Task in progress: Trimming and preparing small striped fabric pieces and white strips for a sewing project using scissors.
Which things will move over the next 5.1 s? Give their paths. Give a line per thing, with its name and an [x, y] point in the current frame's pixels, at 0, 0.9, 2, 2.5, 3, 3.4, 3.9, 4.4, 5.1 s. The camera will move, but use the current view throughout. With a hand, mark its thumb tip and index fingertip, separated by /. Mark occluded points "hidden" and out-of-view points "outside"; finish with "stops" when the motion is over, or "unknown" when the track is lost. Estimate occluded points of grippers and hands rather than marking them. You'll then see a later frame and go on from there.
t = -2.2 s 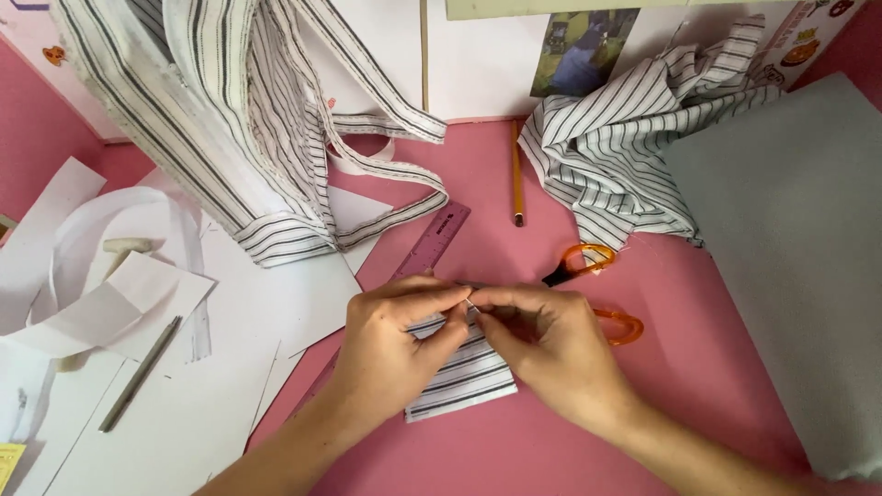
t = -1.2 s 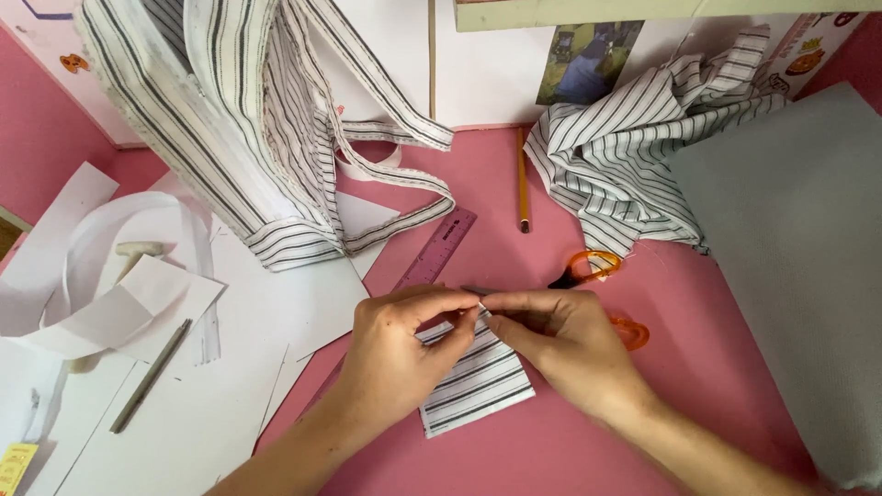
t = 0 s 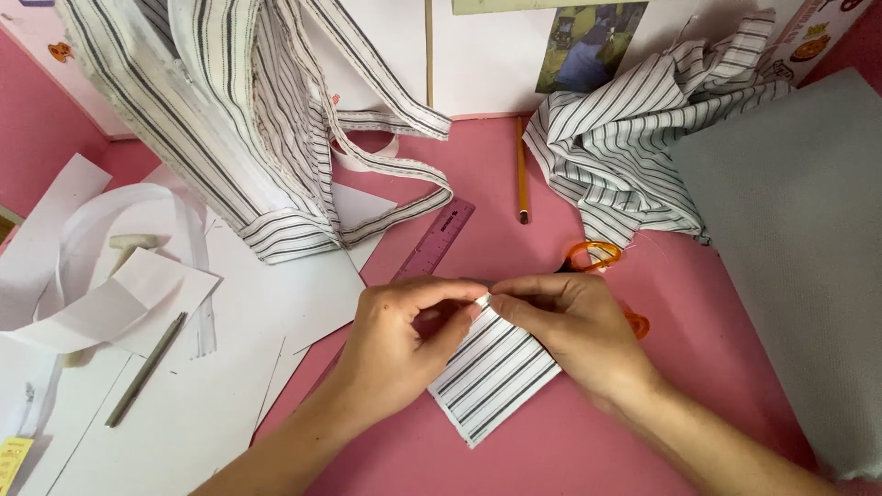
left hand: [478, 305]/[486, 291] [476, 304]/[443, 282] [473, 304]/[477, 299] [467, 307]/[474, 295] [463, 310]/[473, 299] [472, 305]/[480, 292] [485, 314]/[493, 309] [479, 304]/[455, 261] [486, 311]/[463, 264]
right hand: [491, 301]/[480, 295] [498, 301]/[486, 292] [493, 306]/[481, 291] [487, 317]/[469, 291] [486, 321]/[474, 296] [487, 308]/[477, 295] [491, 304]/[481, 304] [504, 293]/[485, 280] [500, 299]/[487, 294]

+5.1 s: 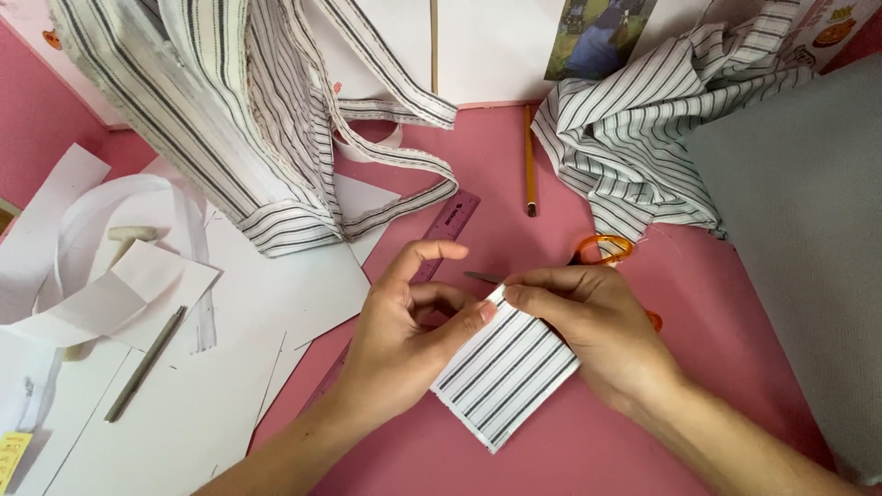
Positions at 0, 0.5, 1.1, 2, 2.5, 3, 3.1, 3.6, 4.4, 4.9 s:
small striped fabric square: [502, 366] [483, 359] [474, 346] [475, 360] [478, 366] [486, 373] [485, 373] [486, 379] [483, 388] [479, 383]
left hand: [494, 308]/[470, 258] [486, 296]/[483, 281] [482, 291]/[483, 283] [473, 302]/[485, 293] [476, 306]/[488, 298] [477, 305]/[490, 296] [478, 309]/[487, 296] [473, 313]/[479, 305] [473, 328]/[490, 321] [479, 315]/[492, 306]
right hand: [508, 295]/[494, 290] [507, 291]/[490, 288] [496, 306]/[487, 291] [498, 312]/[487, 299] [495, 307]/[482, 304] [498, 308]/[485, 308] [498, 305]/[484, 301] [496, 312]/[481, 306] [495, 317]/[479, 319] [496, 315]/[480, 311]

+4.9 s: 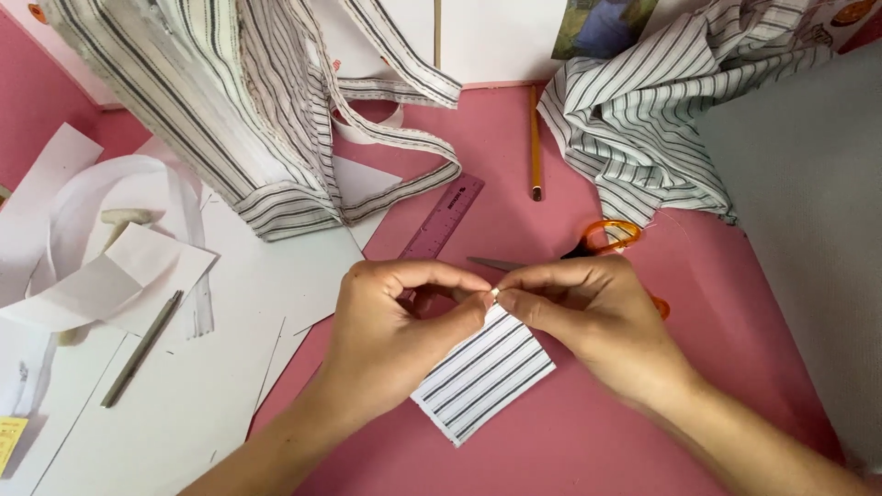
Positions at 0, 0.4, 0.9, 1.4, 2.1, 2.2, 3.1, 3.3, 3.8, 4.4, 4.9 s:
small striped fabric square: [482, 369] [481, 369] [487, 366] [502, 370] [505, 371] [502, 372] [500, 351] [503, 357] [504, 361] [504, 367] [483, 339]
left hand: [483, 300]/[497, 291] [487, 298]/[494, 293] [489, 294]/[493, 292] [487, 299]/[496, 293] [488, 301]/[500, 287] [486, 300]/[498, 292] [495, 291]/[499, 282] [495, 294]/[500, 283] [499, 297]/[501, 278] [505, 301]/[507, 286] [491, 286]/[493, 280]
right hand: [500, 301]/[484, 296] [500, 302]/[484, 297] [503, 295]/[492, 299] [508, 302]/[494, 289] [513, 299]/[499, 294] [515, 298]/[505, 297] [507, 278]/[487, 278] [505, 283]/[496, 284] [510, 272]/[494, 283] [509, 283]/[496, 288] [508, 284]/[491, 278]

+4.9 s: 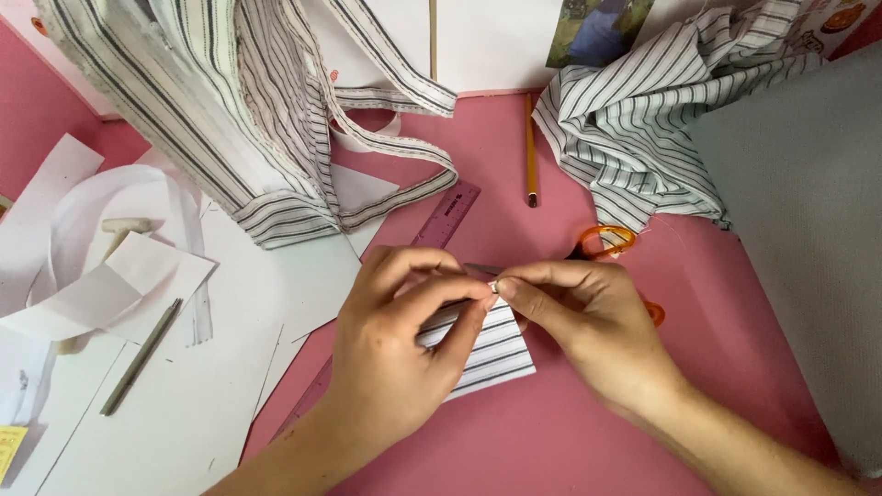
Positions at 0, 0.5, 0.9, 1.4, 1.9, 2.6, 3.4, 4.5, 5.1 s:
small striped fabric square: [477, 346] [476, 352] [477, 353] [475, 355] [474, 358] [476, 354] [503, 305] [519, 275] [505, 240]
thin white tape backing strip: hidden hidden hidden hidden hidden hidden [430, 247] [406, 242] hidden
left hand: [483, 293]/[485, 287] [482, 289]/[478, 280] [481, 288]/[479, 285] [479, 290]/[481, 287] [476, 299]/[476, 291] [476, 302]/[477, 291] [388, 251]/[394, 239] [401, 273]/[424, 216] [467, 268]/[467, 291]
right hand: [501, 291]/[485, 285] [497, 300]/[484, 279] [499, 302]/[486, 282] [509, 301]/[493, 277] [506, 300]/[490, 280] [508, 298]/[493, 279] [544, 246]/[539, 225] [569, 227]/[573, 203] [541, 245]/[536, 216]

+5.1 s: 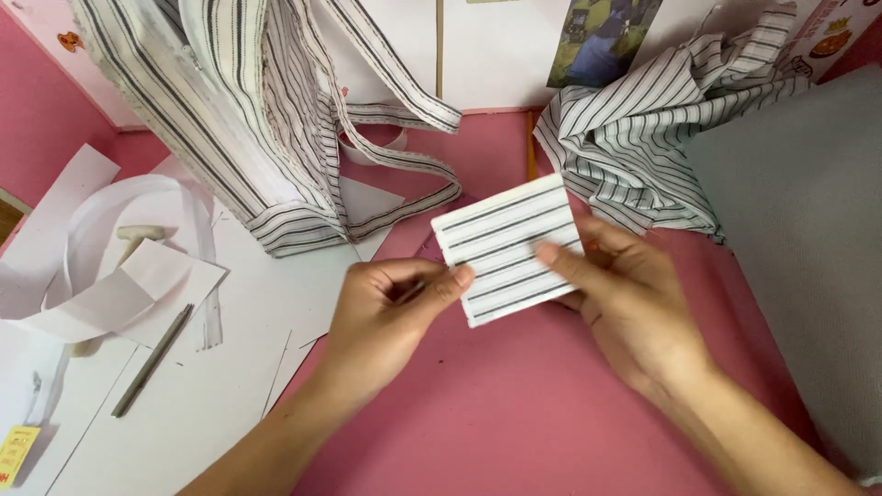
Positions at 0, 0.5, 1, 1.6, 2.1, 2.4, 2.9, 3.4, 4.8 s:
small striped fabric square: [509, 249] [518, 265] [496, 236] [496, 219] [528, 246] [524, 255] [525, 254] [481, 249] [495, 215]
thin white tape backing strip: hidden hidden hidden [445, 264] [430, 326] [430, 325] [422, 312] [373, 295] [428, 251]
left hand: [472, 275]/[472, 297] [440, 245]/[401, 313] [469, 271]/[457, 308] [479, 295]/[482, 274] [488, 315]/[509, 308] [486, 324]/[504, 324] [487, 312]/[503, 308] [384, 217]/[365, 262] [462, 260]/[437, 321]
right hand: [543, 254]/[538, 227] [501, 312]/[492, 287] [515, 296]/[498, 281] [518, 291]/[508, 280] [512, 306]/[512, 294] [505, 313]/[503, 304] [507, 311]/[507, 297] [544, 271]/[533, 267] [502, 298]/[485, 303]

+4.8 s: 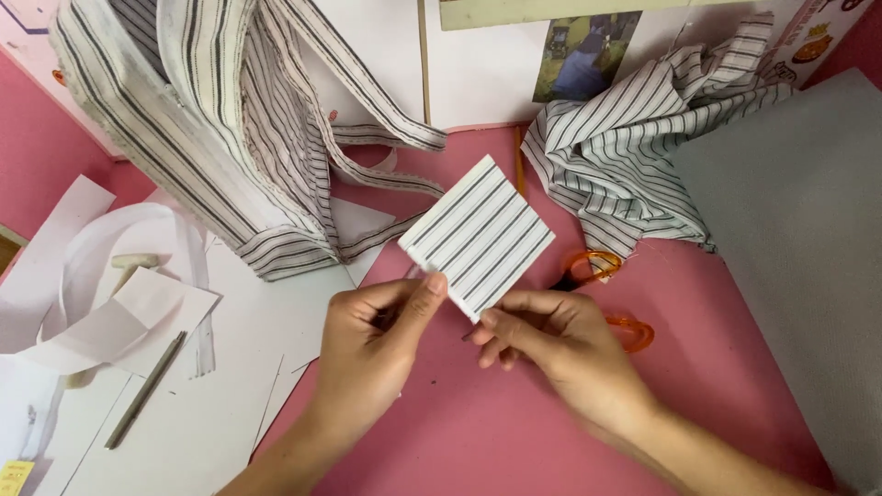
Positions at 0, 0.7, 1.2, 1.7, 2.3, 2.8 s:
small striped fabric square: [477, 237] [501, 245] [504, 262] [507, 269] [506, 271] [488, 243]
thin white tape backing strip: [409, 276] [440, 299] [441, 304] [443, 306] [441, 302] [450, 294]
left hand: [444, 284]/[420, 346] [469, 329]/[482, 299] [470, 335]/[479, 323] [462, 339]/[478, 331] [460, 344]/[478, 321] [436, 300]/[454, 291]

